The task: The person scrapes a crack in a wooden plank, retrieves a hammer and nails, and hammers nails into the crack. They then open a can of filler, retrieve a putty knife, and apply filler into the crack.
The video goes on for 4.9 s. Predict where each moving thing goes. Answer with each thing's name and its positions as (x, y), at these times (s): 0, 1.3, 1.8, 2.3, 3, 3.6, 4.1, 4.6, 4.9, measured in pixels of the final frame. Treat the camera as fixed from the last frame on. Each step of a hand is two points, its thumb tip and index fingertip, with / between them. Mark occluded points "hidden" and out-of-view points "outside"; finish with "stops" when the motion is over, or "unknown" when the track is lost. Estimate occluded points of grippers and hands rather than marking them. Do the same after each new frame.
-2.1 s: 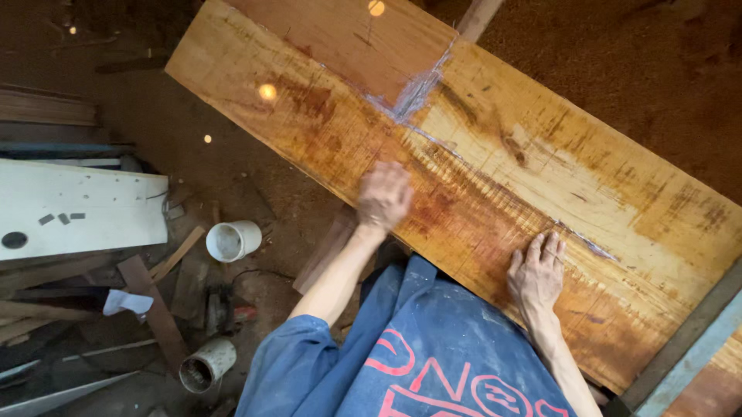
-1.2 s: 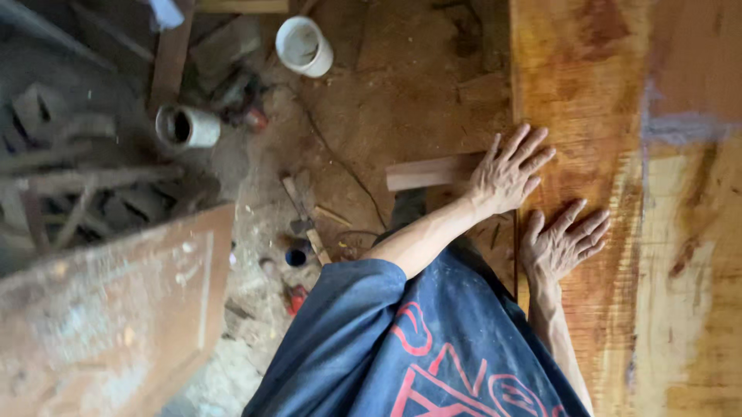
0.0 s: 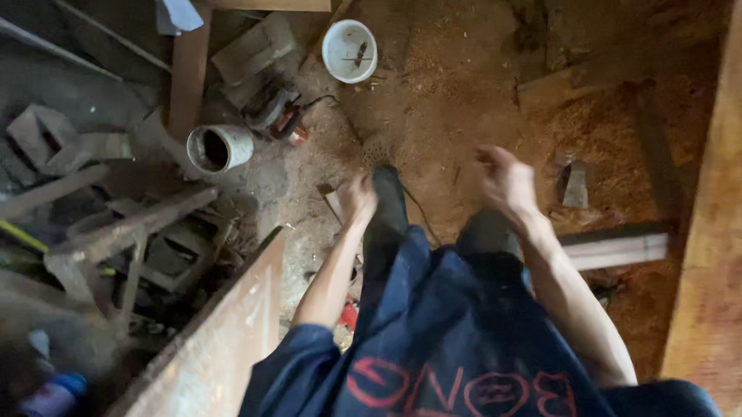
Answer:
thin wooden scraping stick: hidden hidden hidden (445, 145) outside outside outside outside outside
left hand: (367, 176)/(365, 172) (339, 151)/(335, 149) (368, 143)/(364, 140) (444, 121)/(442, 110) outside outside outside outside outside
right hand: (478, 164)/(481, 148) (412, 70)/(416, 69) (416, 104)/(421, 104) (463, 161)/(460, 155) outside outside outside outside outside

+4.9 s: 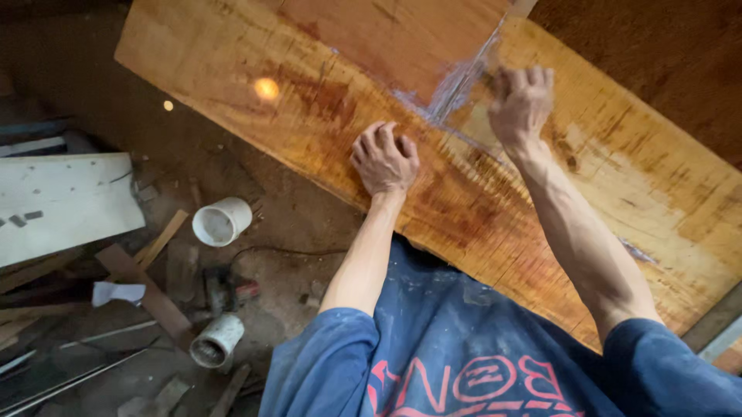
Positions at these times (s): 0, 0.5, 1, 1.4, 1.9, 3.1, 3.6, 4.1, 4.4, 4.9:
thin wooden scraping stick: (488, 78) (485, 177) hidden hidden hidden (364, 91) (343, 66) (470, 167) (506, 227) (551, 260)
left hand: (403, 136)/(391, 125) (404, 132)/(400, 122) (403, 134)/(394, 124) (514, 196)/(522, 192) (461, 171)/(468, 167) (386, 152)/(376, 131) (382, 142)/(377, 125) (382, 132)/(381, 126) (398, 141)/(393, 139) (539, 233)/(541, 227)
right hand: (486, 101)/(477, 97) (502, 186)/(502, 190) (615, 273)/(604, 276) (627, 276)/(617, 270) (604, 243)/(599, 246) (388, 91)/(386, 80) (372, 74)/(371, 65) (489, 189)/(490, 175) (510, 252)/(514, 250) (543, 279)/(549, 280)

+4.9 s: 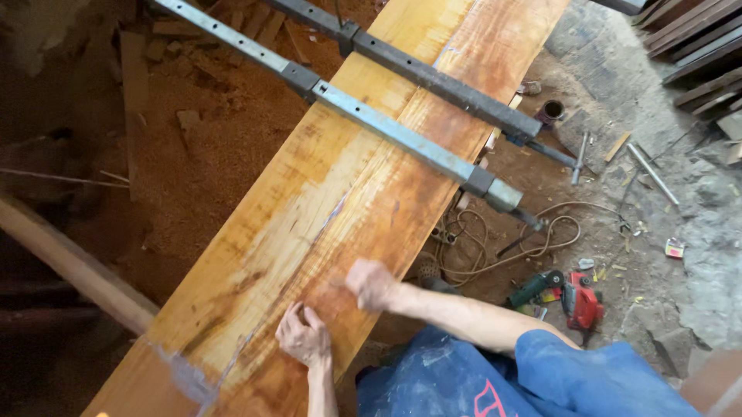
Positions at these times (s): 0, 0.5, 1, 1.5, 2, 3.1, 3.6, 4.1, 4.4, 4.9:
thin wooden scraping stick: (340, 283) (461, 91) (446, 72) (442, 80) (410, 133) (348, 193) (372, 188) (395, 184) (409, 181) (453, 182)
left hand: (303, 308)/(298, 306) (390, 169)/(386, 165) (392, 163)/(385, 157) (390, 160)/(385, 156) (388, 167)/(384, 162) (307, 271)/(301, 267) (306, 273)/(301, 267) (310, 274)/(306, 267) (310, 275)/(306, 269) (378, 232)/(374, 228)
right hand: (360, 286)/(360, 282) (470, 97)/(469, 99) (457, 63)/(456, 69) (452, 69)/(451, 73) (414, 138)/(414, 135) (340, 209)/(340, 209) (352, 219)/(355, 223) (350, 237)/(342, 234) (402, 199)/(403, 199) (466, 187)/(467, 189)

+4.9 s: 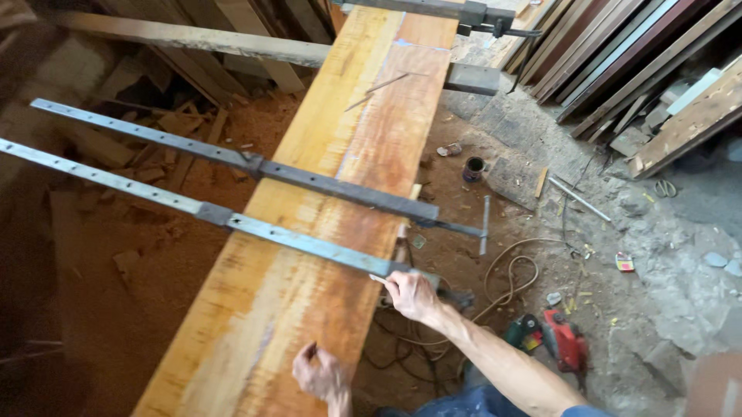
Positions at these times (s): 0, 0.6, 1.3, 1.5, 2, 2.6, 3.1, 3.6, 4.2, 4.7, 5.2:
thin wooden scraping stick: (379, 279) (563, 246) (557, 189) (527, 127) (462, 53) (442, 63) (442, 63) (442, 63) (450, 53) (420, 64) (422, 81)
left hand: (317, 349)/(313, 345) (515, 221)/(507, 217) (516, 138)/(508, 138) (487, 99)/(481, 99) (439, 75)/(433, 74) (435, 70)/(432, 72) (434, 72)/(432, 74) (434, 69)/(431, 73) (432, 68)/(432, 71) (435, 76)/(431, 80) (437, 101)/(431, 105)
right hand: (389, 283)/(393, 284) (575, 252)/(569, 251) (566, 188)/(560, 188) (538, 128)/(533, 128) (468, 47)/(466, 46) (445, 61)/(445, 62) (446, 62)/(440, 66) (452, 55)/(451, 46) (457, 47)/(457, 47) (428, 62)/(428, 56) (439, 74)/(434, 71)

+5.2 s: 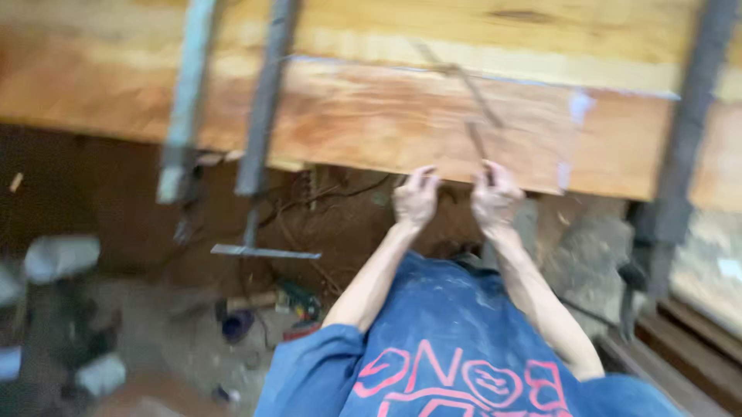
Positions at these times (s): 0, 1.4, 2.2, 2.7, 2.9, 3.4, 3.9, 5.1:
left hand: (435, 174)/(432, 167) (349, 297)/(351, 295) (283, 415)/(284, 416) (239, 410)/outside (180, 388)/(179, 401) (119, 342)/(116, 353) (67, 360)/(64, 370) (29, 344)/(51, 341)
right hand: (480, 169)/(487, 160) (523, 325)/(528, 330) (329, 286)/(324, 276) (181, 279)/(186, 274) (119, 264)/(123, 258) (89, 235)/(101, 232) outside (54, 334)/(58, 330)

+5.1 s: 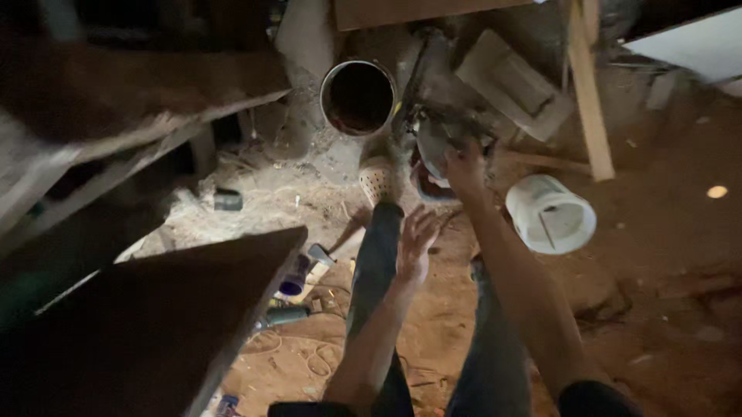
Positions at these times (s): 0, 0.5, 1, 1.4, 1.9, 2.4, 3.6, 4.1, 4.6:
claw hammer with dark handle: (419, 75) (426, 60) (454, 177) (465, 357) outside outside outside outside outside
left hand: (433, 228)/(421, 208) (422, 195)/(421, 191) (417, 206)/(427, 205) (379, 373)/(391, 357) outside outside outside outside outside
right hand: (451, 148)/(456, 140) (420, 56)/(422, 56) (454, 138)/(452, 151) (441, 335)/(466, 326) outside outside outside outside outside

